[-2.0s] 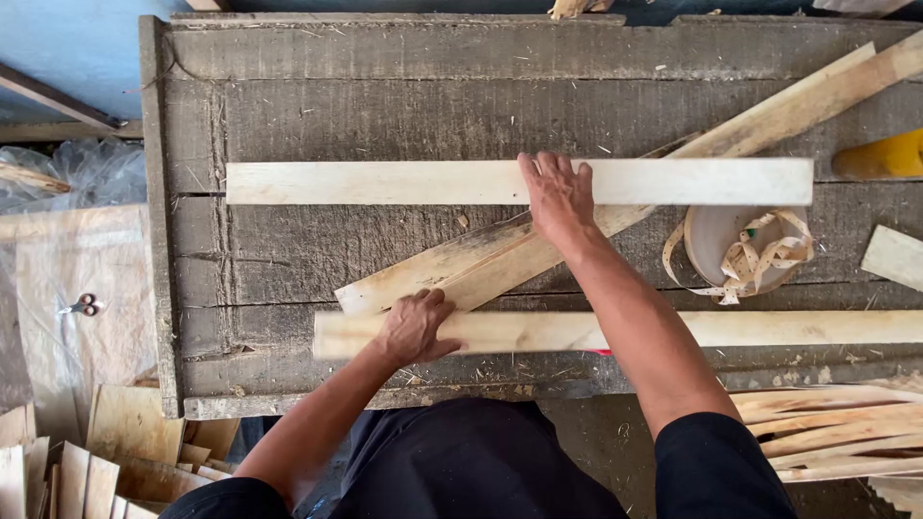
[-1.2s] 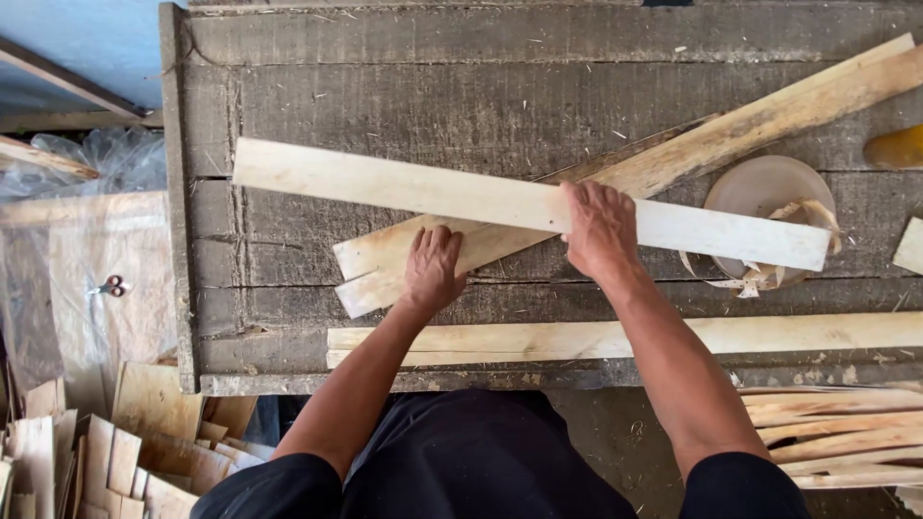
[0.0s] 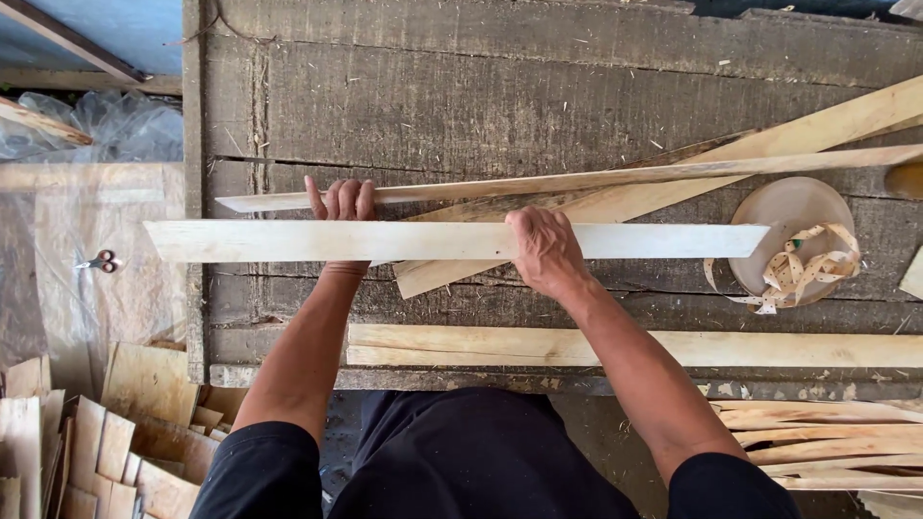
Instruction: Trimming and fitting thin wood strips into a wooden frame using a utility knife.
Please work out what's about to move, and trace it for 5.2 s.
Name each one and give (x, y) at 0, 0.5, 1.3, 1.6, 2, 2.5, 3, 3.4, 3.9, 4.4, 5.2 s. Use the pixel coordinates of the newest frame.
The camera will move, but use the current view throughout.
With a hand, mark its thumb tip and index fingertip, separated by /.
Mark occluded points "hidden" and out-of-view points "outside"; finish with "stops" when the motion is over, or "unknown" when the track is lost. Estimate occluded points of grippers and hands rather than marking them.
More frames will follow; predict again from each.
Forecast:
short pale wood strip: (461, 241) (459, 238) (475, 247) (475, 255) (476, 231) stops
long wood strip with gray stains: (577, 182) (586, 173) (544, 145) (541, 122) (544, 88) (532, 66) (529, 56) (538, 55) (552, 52) (555, 43) (553, 24)
left hand: (369, 199)/(367, 182) (371, 196)/(365, 171) (382, 238)/(364, 199) (363, 249)/(412, 254) (382, 258)/(387, 264) (231, 101)/(228, 51) (220, 66)/(204, 29) (196, 55)/(201, 66) (222, 64)/(201, 36) (262, 63)/(232, 26) (298, 61)/(284, 20)
right hand: (521, 249)/(515, 221) (540, 185)/(528, 149) (522, 136)/(518, 144) (492, 146)/(504, 92) (499, 106)/(502, 61) (489, 77)/(485, 18) (490, 62)/(482, 4) (503, 51)/(481, 7) (501, 51)/(481, 4) (504, 41)/(488, 3) (454, 64)/(472, 13)

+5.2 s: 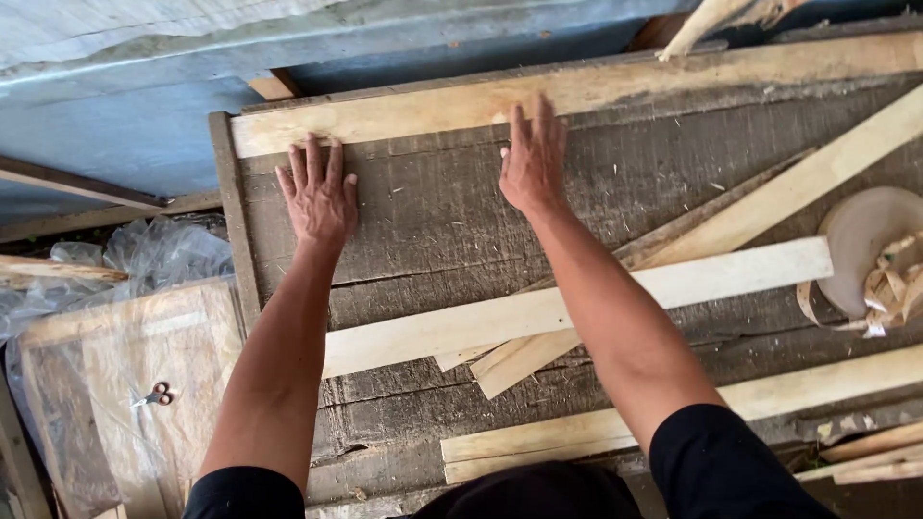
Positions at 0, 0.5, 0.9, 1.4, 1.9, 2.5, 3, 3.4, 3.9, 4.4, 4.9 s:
short pale wood strip: (548, 310) (548, 310) (548, 310) (548, 310) (580, 281) (592, 291) stops
long smooth yellowish wood strip: (714, 239) (714, 239) (714, 239) (714, 239) (779, 175) (759, 163) stops
long dark-streaked wood strip: (678, 228) (678, 228) (678, 228) (678, 228) (742, 191) (708, 199) stops
long wood strip with split end: (721, 405) (721, 405) (721, 405) (774, 429) (764, 405) (784, 407) (791, 418) (743, 398) (694, 379) (684, 375) (708, 394)
left hand: (351, 174)/(333, 137) (383, 188)/(354, 152) (538, 368)/(518, 303) (540, 512)/(508, 442) (545, 480)/(523, 459) (500, 492)/(485, 491) (550, 431)/(528, 416) (492, 419)/(489, 379) (439, 382)/(451, 382) (489, 391)/(486, 390) (499, 427)/(500, 421)
right hand: (507, 148)/(522, 100) (641, 304)/(661, 276) (658, 372)/(690, 338) (640, 367)/(671, 316) (687, 275)/(672, 241) (681, 334)/(683, 331) (725, 440)/(716, 401) (663, 417)/(652, 355) (595, 302)/(599, 302) (597, 376)/(596, 384) (614, 394)/(618, 396)

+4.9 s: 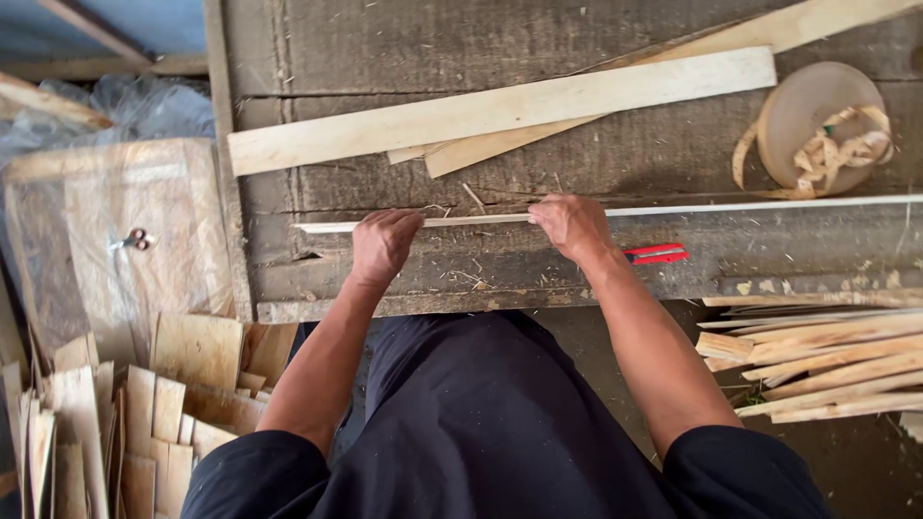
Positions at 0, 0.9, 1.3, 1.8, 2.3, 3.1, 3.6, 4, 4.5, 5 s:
long wood strip with split end: (620, 212) (664, 219) (658, 219) (645, 224) (582, 259) (577, 249) (595, 256) (601, 249) (607, 242) (609, 246)
red utility knife: (652, 255) (652, 255) (659, 257) (605, 238) (565, 264) (550, 257) (559, 256) (565, 251) (574, 240) (566, 236)
left hand: (418, 223)/(420, 220) (428, 256)/(432, 232) (429, 268)/(438, 227) (427, 264)/(435, 227) (396, 277)/(403, 246) (379, 277)/(389, 257) (365, 281)/(378, 259) (376, 279)/(378, 256) (375, 278)/(376, 256) (383, 189)/(383, 174)
right hand: (535, 216)/(539, 219) (639, 267)/(626, 243) (636, 262)/(628, 248) (582, 258)/(593, 207) (561, 284)/(559, 242) (548, 279)/(547, 236) (553, 267)/(561, 238) (548, 265)/(557, 234) (552, 254)/(567, 230) (549, 255)/(564, 225)

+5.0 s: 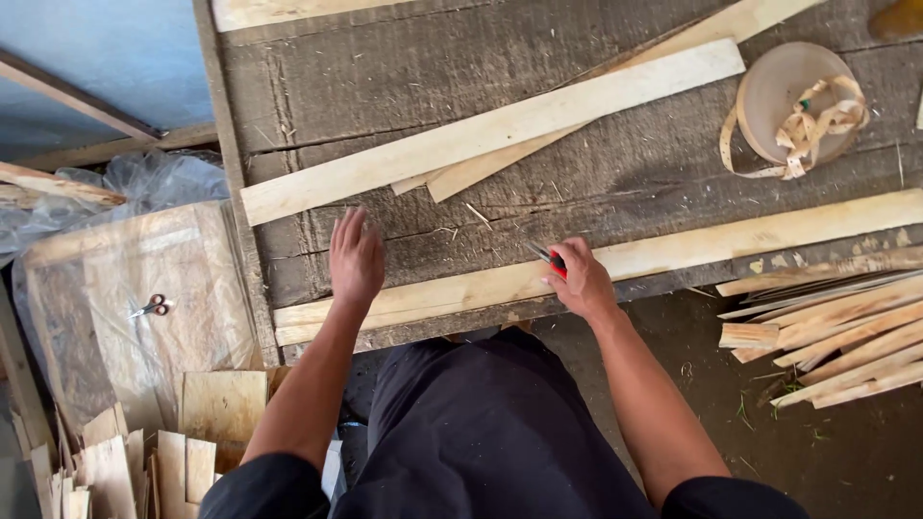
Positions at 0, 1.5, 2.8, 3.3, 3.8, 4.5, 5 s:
short pale wood strip: (498, 128) (543, 105) (467, 141) (456, 184) (404, 187) (304, 231) (308, 232)
long smooth yellowish wood strip: (505, 159) (613, 117) (659, 100) stops
red utility knife: (555, 261) (504, 208) (512, 159) (502, 174) (445, 227) (373, 212) (373, 205)
left hand: (377, 236)/(377, 222) (450, 193)/(438, 155) (414, 301)/(415, 290) (401, 304)/(420, 311) (366, 291)/(366, 287) (374, 344)/(320, 332) (373, 346)/(331, 331)
right hand: (544, 280)/(554, 249) (505, 170)/(513, 173) (486, 130)/(511, 114) (472, 153)/(494, 156) (418, 215)/(427, 216) (353, 214)/(359, 210) (365, 211)/(367, 207)

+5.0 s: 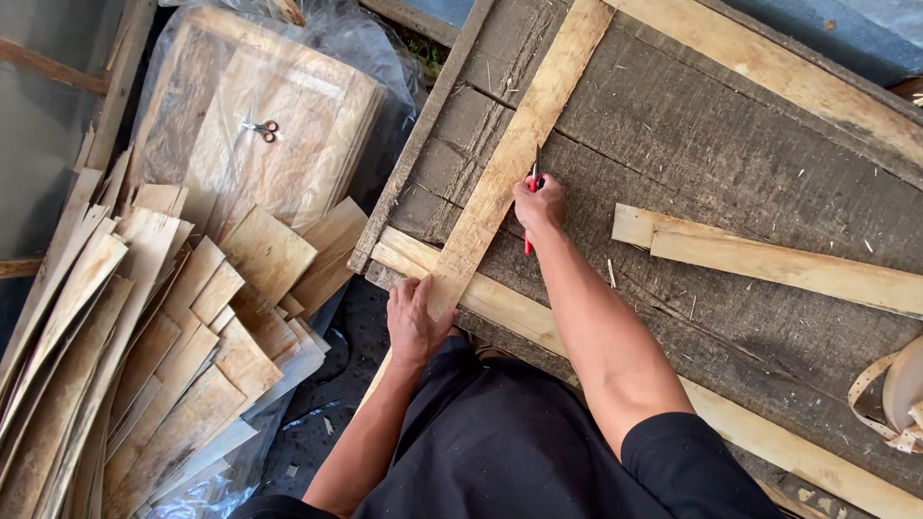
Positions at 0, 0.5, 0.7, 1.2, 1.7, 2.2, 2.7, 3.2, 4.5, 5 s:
short pale wood strip: (493, 190) (492, 199) (491, 199) (492, 200) (543, 257) (563, 281) (679, 322) (682, 332) (736, 287) (758, 254)
red utility knife: (531, 190) (537, 188) (540, 188) (548, 188) (549, 283) (600, 321) (672, 375) (675, 366) (719, 287) (733, 258)
left hand: (453, 313)/(429, 276) (460, 310)/(434, 266) (468, 301)/(440, 255) (461, 293)/(439, 253) (478, 295)/(499, 248) (536, 301)/(591, 280) (559, 232)/(561, 219) (532, 336)/(542, 316) (533, 333)/(547, 318) (536, 326)/(547, 305)
right hand: (520, 190)/(524, 188) (524, 188)/(528, 185) (526, 189)/(531, 184) (532, 180)/(544, 181) (536, 301)/(521, 252) (582, 328)/(600, 288) (641, 366)/(696, 359) (649, 353)/(697, 355) (710, 297)/(740, 268) (726, 268)/(753, 219)

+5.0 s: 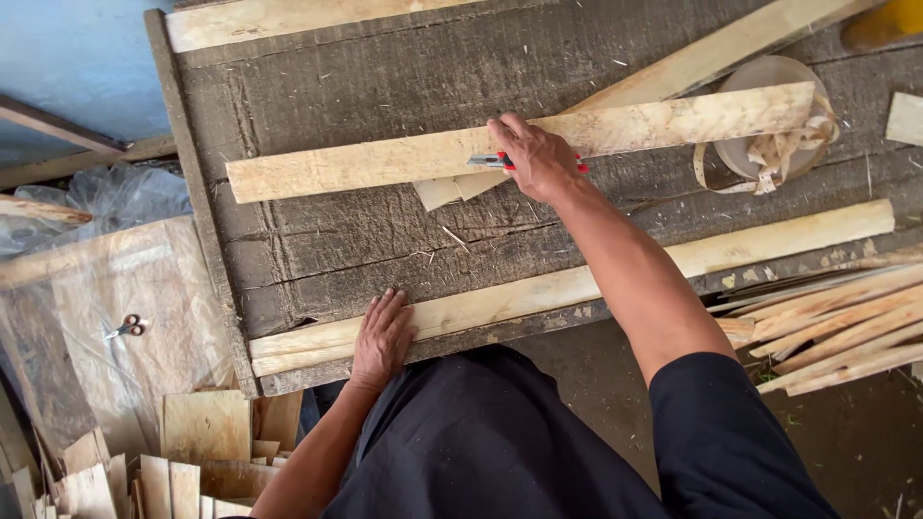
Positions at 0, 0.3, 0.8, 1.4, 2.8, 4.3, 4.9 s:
short pale wood strip: (522, 143) (524, 138) (494, 164) (566, 216) (592, 200) (520, 125) (627, 163)
long smooth yellowish wood strip: (678, 72) (678, 72) (678, 72) (634, 73) (557, 74) (536, 73) (502, 90)
red utility knife: (509, 160) (503, 159) (524, 187) (583, 245) (611, 232) (530, 136) (646, 174)
left hand: (414, 328)/(409, 306) (420, 291)/(412, 268) (437, 233)/(425, 210) (460, 186)/(455, 165) (290, 206)/(291, 206) (262, 228)/(262, 224) (248, 230)/(248, 230)
right hand: (512, 171)/(495, 120) (523, 162)/(487, 122) (533, 199)/(525, 143) (578, 255)/(601, 207) (606, 242)/(629, 194) (557, 134)/(509, 107) (663, 182)/(634, 135)

